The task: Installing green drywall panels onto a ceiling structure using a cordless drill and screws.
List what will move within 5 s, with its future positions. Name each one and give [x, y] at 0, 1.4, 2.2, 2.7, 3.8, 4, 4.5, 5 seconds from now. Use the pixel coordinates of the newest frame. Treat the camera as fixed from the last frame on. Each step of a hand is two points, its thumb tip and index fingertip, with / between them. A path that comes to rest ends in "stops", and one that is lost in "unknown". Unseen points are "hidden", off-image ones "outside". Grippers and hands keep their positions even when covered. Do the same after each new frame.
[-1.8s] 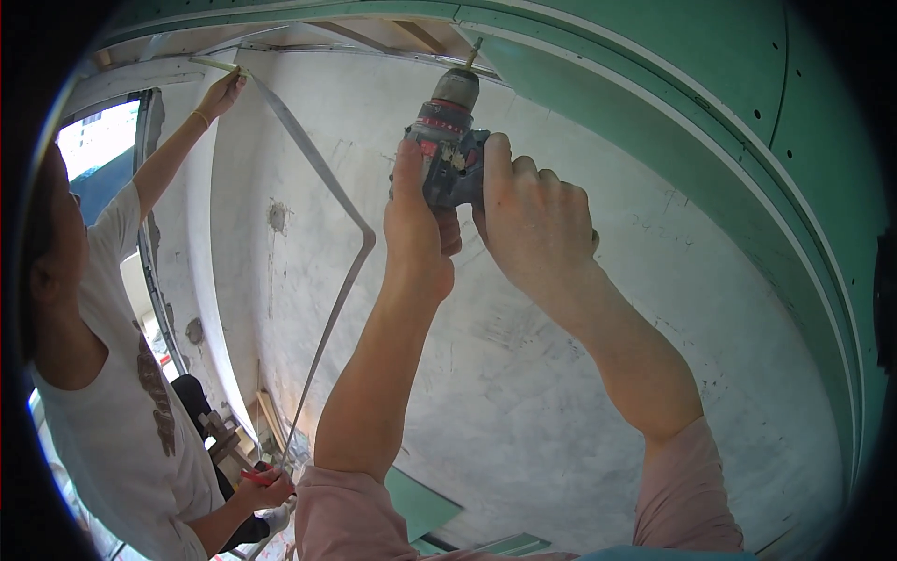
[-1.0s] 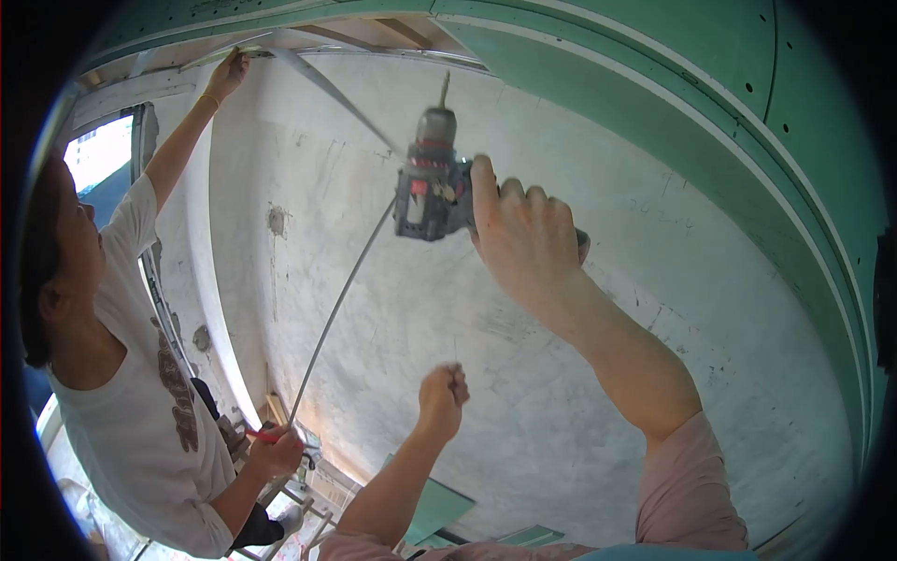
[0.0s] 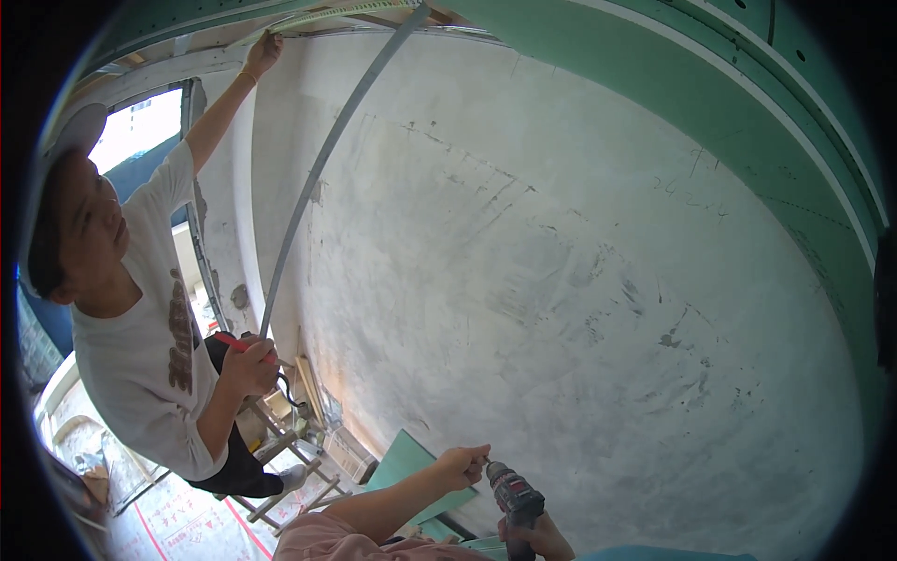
gray and red cordless drill: [517, 498] [478, 130] [476, 126] [473, 119] [476, 104] [472, 106] [475, 108] [498, 231]
black drywall screw: [486, 457] [489, 39] [487, 38] [490, 34] [492, 30] [487, 27] [492, 27] hidden
left hand: [489, 445]/[482, 452] [454, 136]/[468, 157] [458, 131]/[473, 149] [454, 120]/[469, 141] [455, 105]/[470, 124] [450, 106]/[467, 122] [453, 107]/[470, 123] [432, 275]/[465, 272]
right hand: [506, 533]/[504, 519] [525, 181]/[528, 129] unknown

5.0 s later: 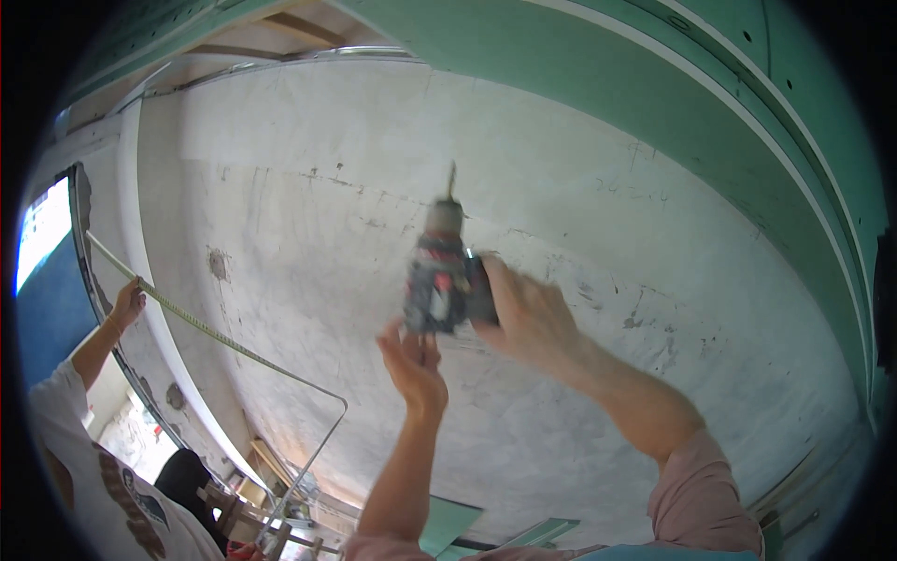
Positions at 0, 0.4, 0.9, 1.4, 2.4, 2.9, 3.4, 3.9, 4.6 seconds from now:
gray and red cordless drill: [440, 278] [531, 498] [540, 545] [562, 549] [579, 539] [606, 554] [588, 557] [624, 545] [643, 537]
black drywall screw: hidden [456, 501] [491, 519] [505, 523] [539, 514] [560, 533] [573, 530] [585, 526] [616, 507]
left hand: [376, 341]/[406, 324] [454, 501]/[459, 499] [487, 513]/[489, 515] [502, 517]/[503, 521] [537, 504]/[541, 511] [560, 526]/[561, 529] [524, 528]/[527, 531] [588, 520]/[592, 524] [614, 502]/[617, 505]
right hand: [486, 316]/[486, 263] [517, 524]/[520, 510] outside/[526, 556] outside [568, 554]/[564, 552] outside outside outside/[611, 558] [633, 548]/[633, 543]

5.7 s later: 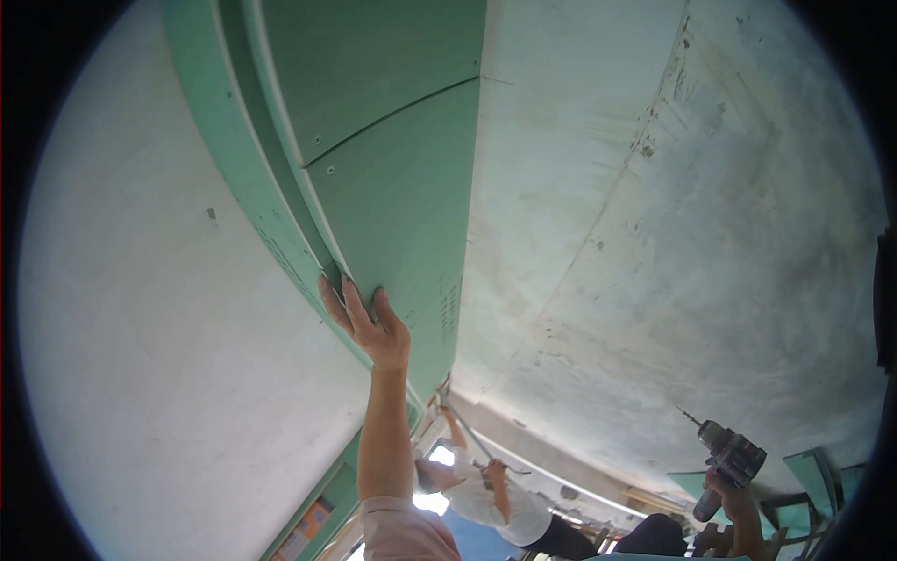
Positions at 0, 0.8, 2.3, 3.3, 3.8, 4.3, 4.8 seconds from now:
gray and red cordless drill: [732, 454] [647, 311] [576, 133] [568, 123] [666, 365] [705, 493] [684, 523]
black drywall screw: [681, 410] [528, 237] [459, 82] [455, 82] hidden hidden hidden
left hand: [378, 292]/[346, 275] [361, 317]/[296, 320] [379, 301]/[297, 304] [385, 301]/[303, 303] [382, 313]/[302, 314] [626, 520]/[626, 516] outside
right hand: [709, 483]/[711, 471] [603, 347]/[600, 325] [540, 165]/[537, 167] [528, 160]/[525, 157] [641, 398]/[639, 382] [699, 507]/[705, 492] [689, 520]/[690, 509]

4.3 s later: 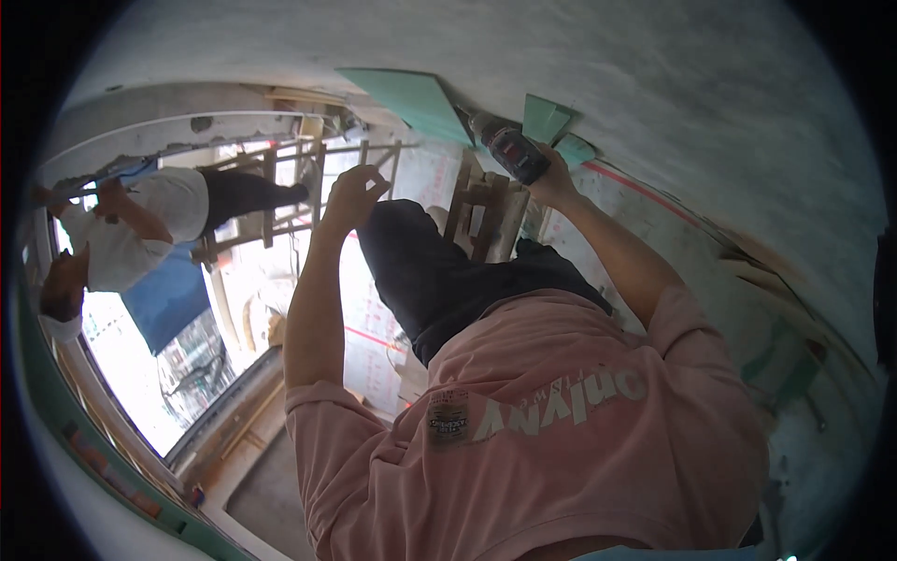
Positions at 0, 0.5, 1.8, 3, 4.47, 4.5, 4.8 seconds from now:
gray and red cordless drill: [513, 150] [474, 181] [467, 191] [472, 186] [480, 197] stops
left hand: [387, 187]/[380, 179] [470, 231]/[467, 233] [469, 224]/[481, 239] [506, 237]/[503, 232] [511, 231]/[511, 223] [511, 231]/[512, 224] [515, 234]/[514, 230]
right hand: [509, 170]/[510, 147] [482, 177]/[478, 162] [472, 184]/[458, 172] [476, 192]/[461, 174] [482, 189]/[470, 176] stops

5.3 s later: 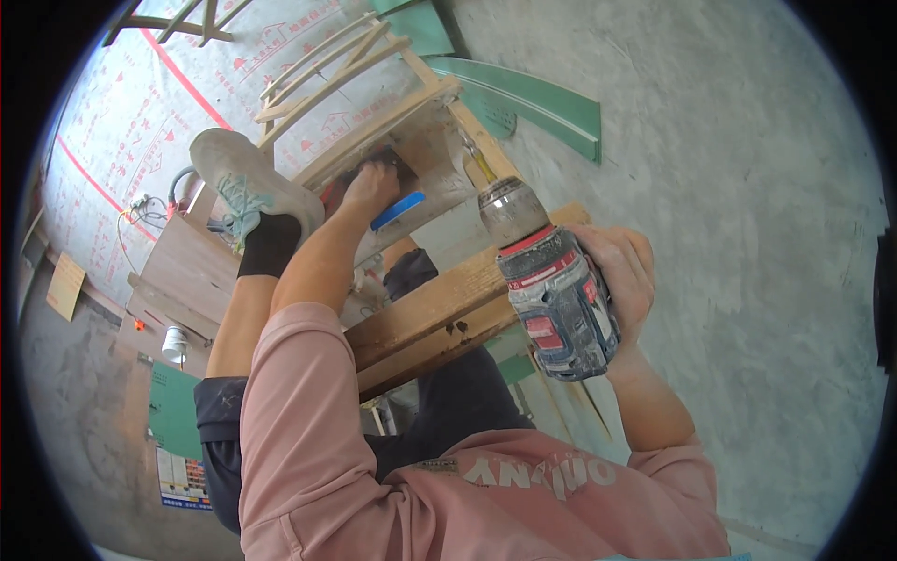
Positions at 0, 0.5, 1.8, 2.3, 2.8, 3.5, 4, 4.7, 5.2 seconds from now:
gray and red cordless drill: [551, 293] [550, 296] [557, 270] [674, 374] [674, 495] [708, 511] [655, 506] [558, 454] [513, 388]
handful of black screws: hidden [384, 191] [385, 177] [602, 492] hidden hidden hidden hidden hidden
left hand: [384, 186]/[380, 184] [392, 193]/[392, 198] [408, 167]/[413, 174] [666, 478]/[650, 437] [658, 520]/[649, 494] outside/[654, 506] [619, 535]/[666, 509] [540, 494]/[589, 452] [496, 425]/[540, 383]
right hand: [560, 268]/[575, 234] [552, 274]/[572, 234] [568, 259]/[593, 228] [644, 393]/[686, 362] [651, 492]/[695, 440] [720, 527]/[737, 485] [682, 501]/[676, 453] [520, 466]/[547, 428] [473, 417]/[484, 383]

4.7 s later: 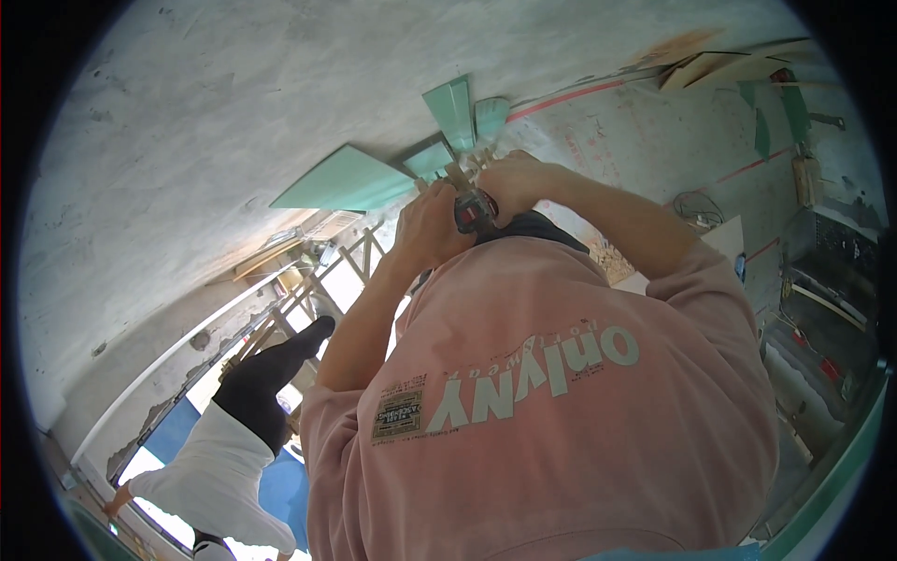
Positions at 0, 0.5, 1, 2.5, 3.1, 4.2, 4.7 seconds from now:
gray and red cordless drill: [474, 209] [478, 211] [478, 204] [471, 216] [461, 211] [460, 244] [457, 246]
left hand: [469, 229]/[453, 205] [475, 228]/[461, 207] [477, 223]/[458, 200] [469, 236]/[454, 210] [463, 232]/[445, 207] [468, 269]/[441, 246] [466, 271]/[440, 248]
right hand: [502, 220]/[496, 197] [509, 226]/[505, 212] [494, 198]/[487, 180] [502, 217]/[494, 204] [489, 210]/[480, 195] [487, 238]/[486, 222] [500, 240]/[491, 230]

